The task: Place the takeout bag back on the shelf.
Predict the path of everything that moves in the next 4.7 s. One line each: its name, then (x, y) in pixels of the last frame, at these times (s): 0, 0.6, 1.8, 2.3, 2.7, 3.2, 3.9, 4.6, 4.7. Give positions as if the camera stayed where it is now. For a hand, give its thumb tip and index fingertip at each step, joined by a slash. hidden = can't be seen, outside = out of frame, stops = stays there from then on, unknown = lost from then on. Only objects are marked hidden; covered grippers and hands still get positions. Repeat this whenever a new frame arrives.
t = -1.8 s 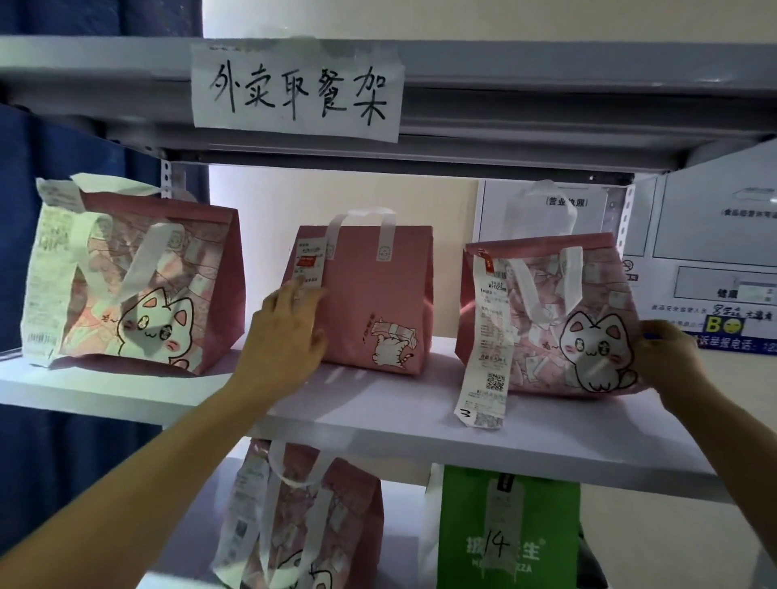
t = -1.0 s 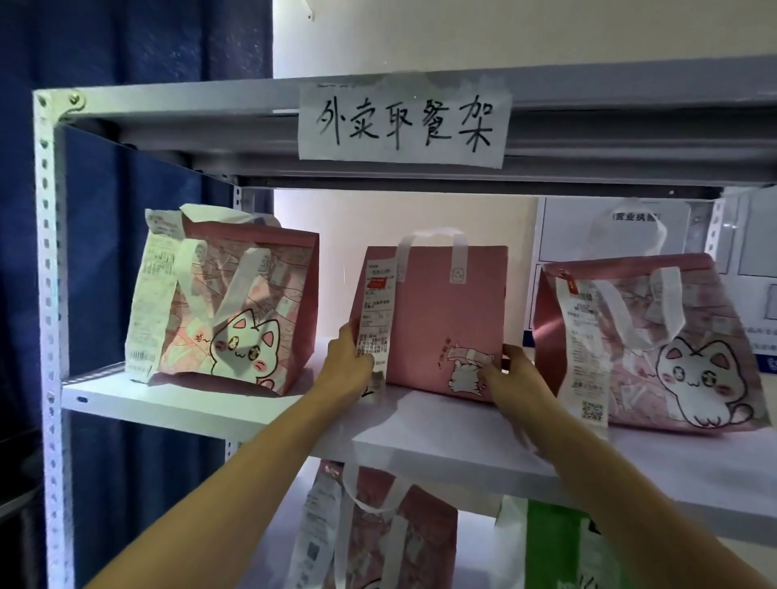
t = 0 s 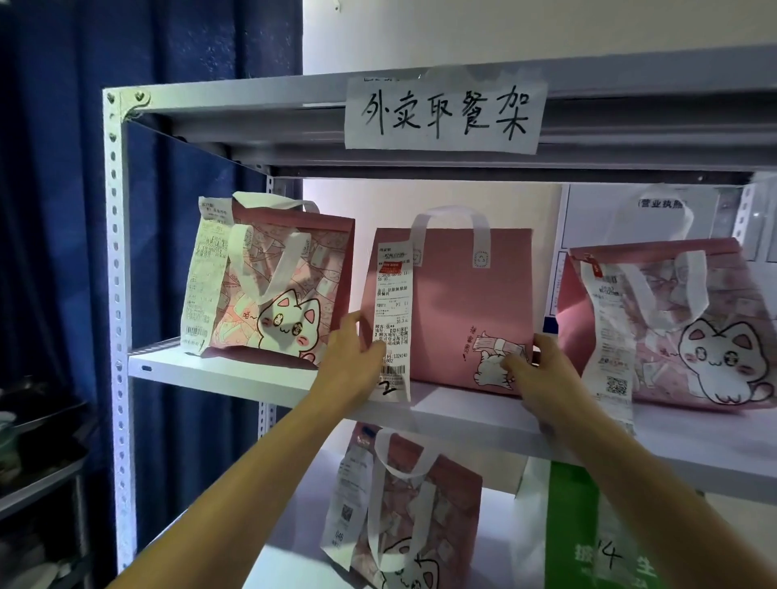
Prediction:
pink cat-print bag marked 3: (668, 325) (668, 325) (676, 326) (685, 329) (682, 341) stops
green pizza bag marked 14: (589, 537) (589, 537) (589, 537) (589, 537) (589, 537) (589, 537) (608, 545) (599, 555) (604, 559)
left hand: (379, 340)/(368, 311) (376, 324)/(361, 297) (616, 355)/(608, 330) (617, 354)/(597, 325) (608, 395)/(600, 357) (591, 562)/(601, 529) outside/(543, 573) outside outside
right hand: (504, 352)/(510, 340) (513, 344)/(537, 319) (753, 379)/(762, 363) (776, 385)/outside outside (755, 579)/(760, 535) outside outside outside

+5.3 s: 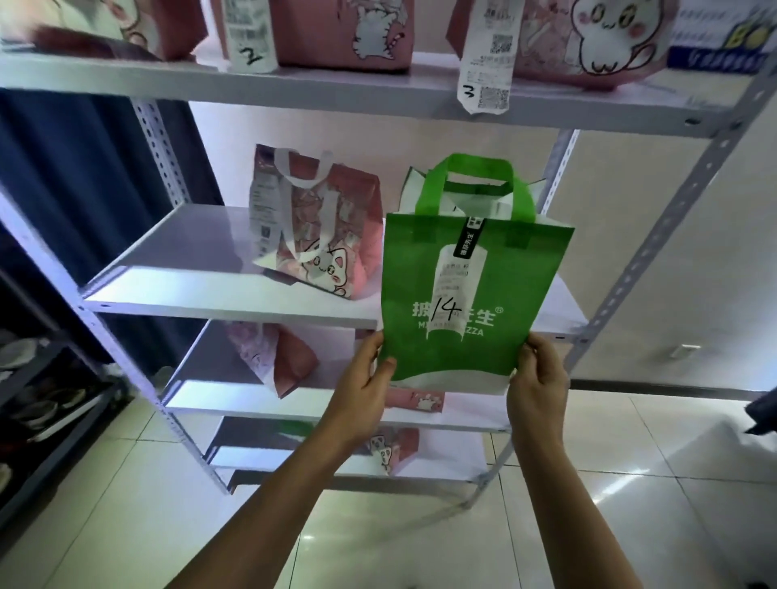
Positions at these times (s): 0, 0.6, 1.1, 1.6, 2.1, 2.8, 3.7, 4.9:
green pizza bag marked 14: (465, 301) (290, 334) (195, 281) (192, 259) (205, 237) (215, 234) (182, 246) (182, 246)
pink cat-print bag marked 046: (316, 223) (316, 223) (316, 223) (316, 223) (316, 223) (316, 223) (324, 230) (463, 250)
left hand: (383, 361)/(393, 336) (157, 432)/(163, 389) (86, 342)/(74, 310) (86, 292)/(93, 264) (100, 262)/(96, 228) (100, 251)/(84, 209) (255, 247)/(256, 240) (395, 263)/(395, 237)
right hand: (525, 354)/(505, 342) (319, 378)/(295, 371) (211, 289)/(202, 286) (192, 258)/(183, 254) (182, 247)/(184, 240) (184, 261)/(200, 236) (341, 255)/(368, 242) (494, 256)/(508, 252)

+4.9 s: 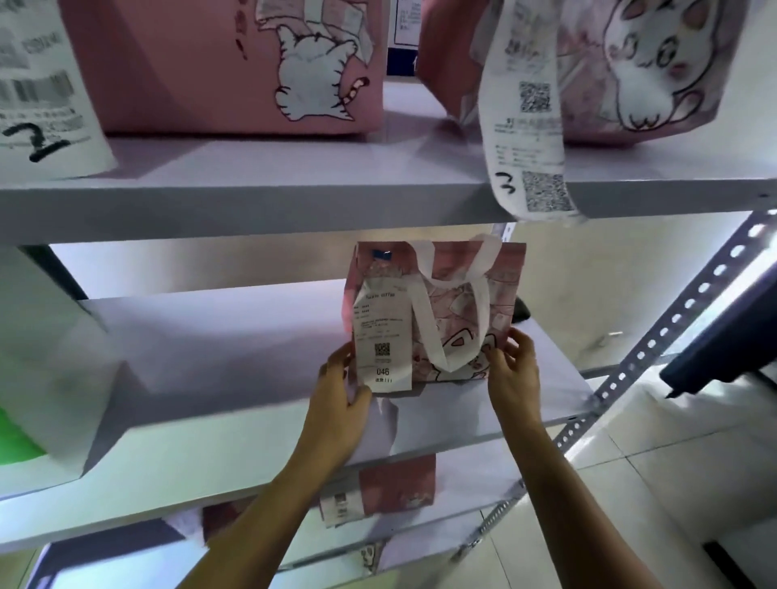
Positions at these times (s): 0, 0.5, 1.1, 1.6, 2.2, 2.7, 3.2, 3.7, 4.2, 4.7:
pink cat-print bag marked 046: (433, 316) (447, 301) (448, 292) stops
pink cat-print bag marked 39: (206, 522) (206, 522) (206, 522) (206, 522) (206, 522) (206, 522) (206, 522) (206, 522) (192, 465) (202, 493)
left hand: (368, 377)/(363, 343) (412, 369)/(395, 337) (409, 423)/(394, 393) (383, 525)/(387, 486) outside outside outside outside outside outside/(68, 581)
right hand: (491, 341)/(502, 329) (520, 336)/(523, 318) (526, 363)/(530, 343) (491, 428)/(482, 403) outside/(327, 574) outside outside outside/(226, 584) (196, 525)/(201, 525) (228, 532)/(222, 535)

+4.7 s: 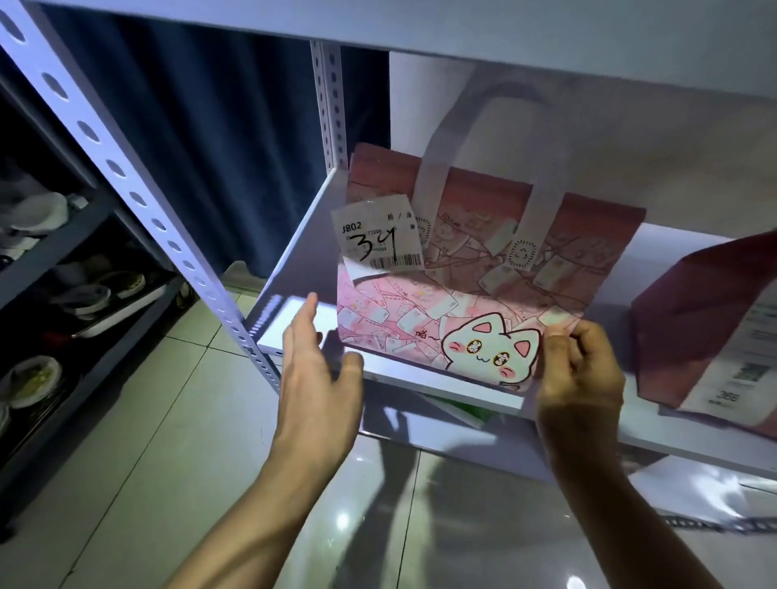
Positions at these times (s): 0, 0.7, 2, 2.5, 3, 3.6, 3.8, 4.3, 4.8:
pink cat-print bag marked 39: (480, 273) (504, 342) hidden hidden hidden hidden hidden hidden outside
left hand: (353, 351)/(332, 289) (366, 431)/(361, 360) unknown
right hand: (554, 332)/(545, 332) (624, 404)/(610, 392) unknown

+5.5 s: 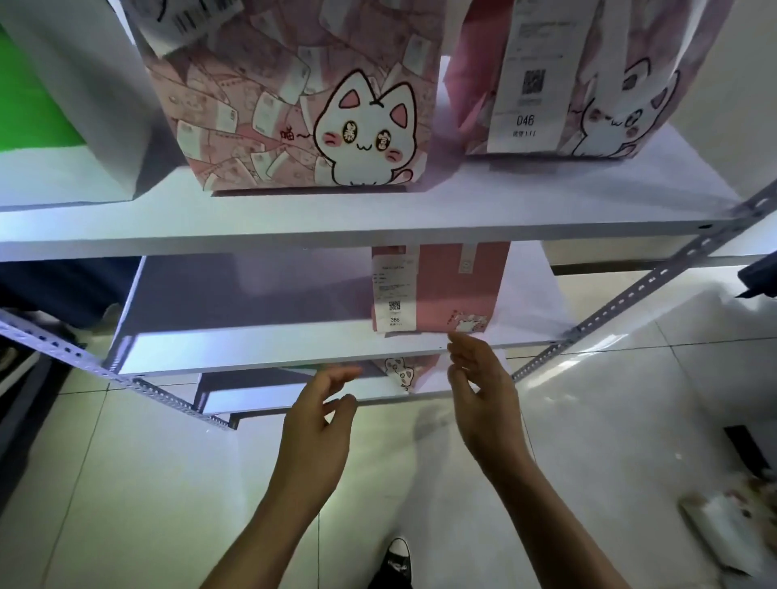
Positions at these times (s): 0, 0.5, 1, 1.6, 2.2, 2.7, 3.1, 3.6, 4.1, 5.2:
plain pink bag marked 366: (437, 288) (437, 288) (436, 274) (504, 252) (515, 238) (533, 219) stops
pink cat-print bag labeled J8022: (407, 372) (407, 372) (407, 372) (407, 372) (407, 372) (407, 372) (396, 363) (401, 362) (410, 383) (456, 429)
left hand: (349, 401)/(369, 377) (383, 358)/(383, 336) (392, 332)/(387, 317) (447, 316)/(448, 291) (453, 321)/(459, 300) (428, 373)/(437, 357) (397, 391)/(399, 375) (379, 395)/(379, 380) (375, 397)/(371, 379) (418, 451)/(408, 425)
right hand: (454, 370)/(451, 335) (466, 336)/(466, 317) (479, 324)/(497, 308) (541, 316)/(550, 302) (540, 316)/(562, 299) (493, 369)/(501, 358) (424, 376)/(429, 373) (432, 378)/(428, 381) (451, 388)/(443, 387) (518, 431)/(508, 424)

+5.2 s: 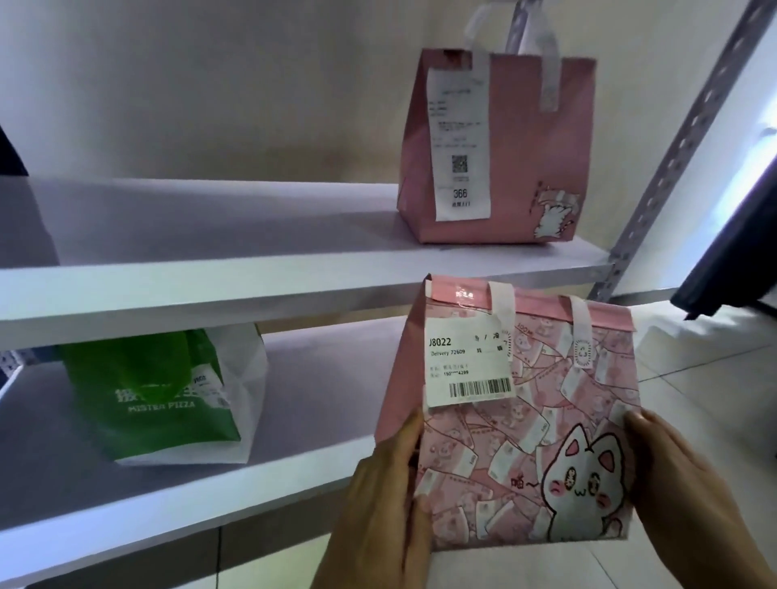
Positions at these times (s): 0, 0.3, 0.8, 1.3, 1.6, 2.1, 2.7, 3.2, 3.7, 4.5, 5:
plain pink bag marked 366: (500, 148) (500, 148) (500, 148) (500, 148) (500, 148) (500, 148) (538, 190) (518, 206) (396, 204) (53, 194) outside
pink cat-print bag labeled J8022: (520, 415) (596, 311) (374, 110) (248, 99) (273, 124) (292, 110) (310, 109) (252, 97) stops
left hand: (454, 485)/(414, 410) (477, 414)/(465, 307) (272, 255)/(228, 135) (190, 255)/(102, 116) (210, 259)/(135, 142) (202, 185)/(178, 168) (230, 165)/(212, 159) (243, 185)/(214, 153) (178, 250)/(192, 191) outside outside
right hand: (625, 412)/(596, 410) (716, 339)/(667, 330) (534, 164)/(503, 173) (393, 166)/(376, 148) (382, 201)/(380, 194) (580, 169)/(619, 161) (638, 193)/(627, 191) (638, 203)/(621, 199) (517, 211)/(500, 206) (142, 199)/(106, 172) (12, 198)/(3, 165)

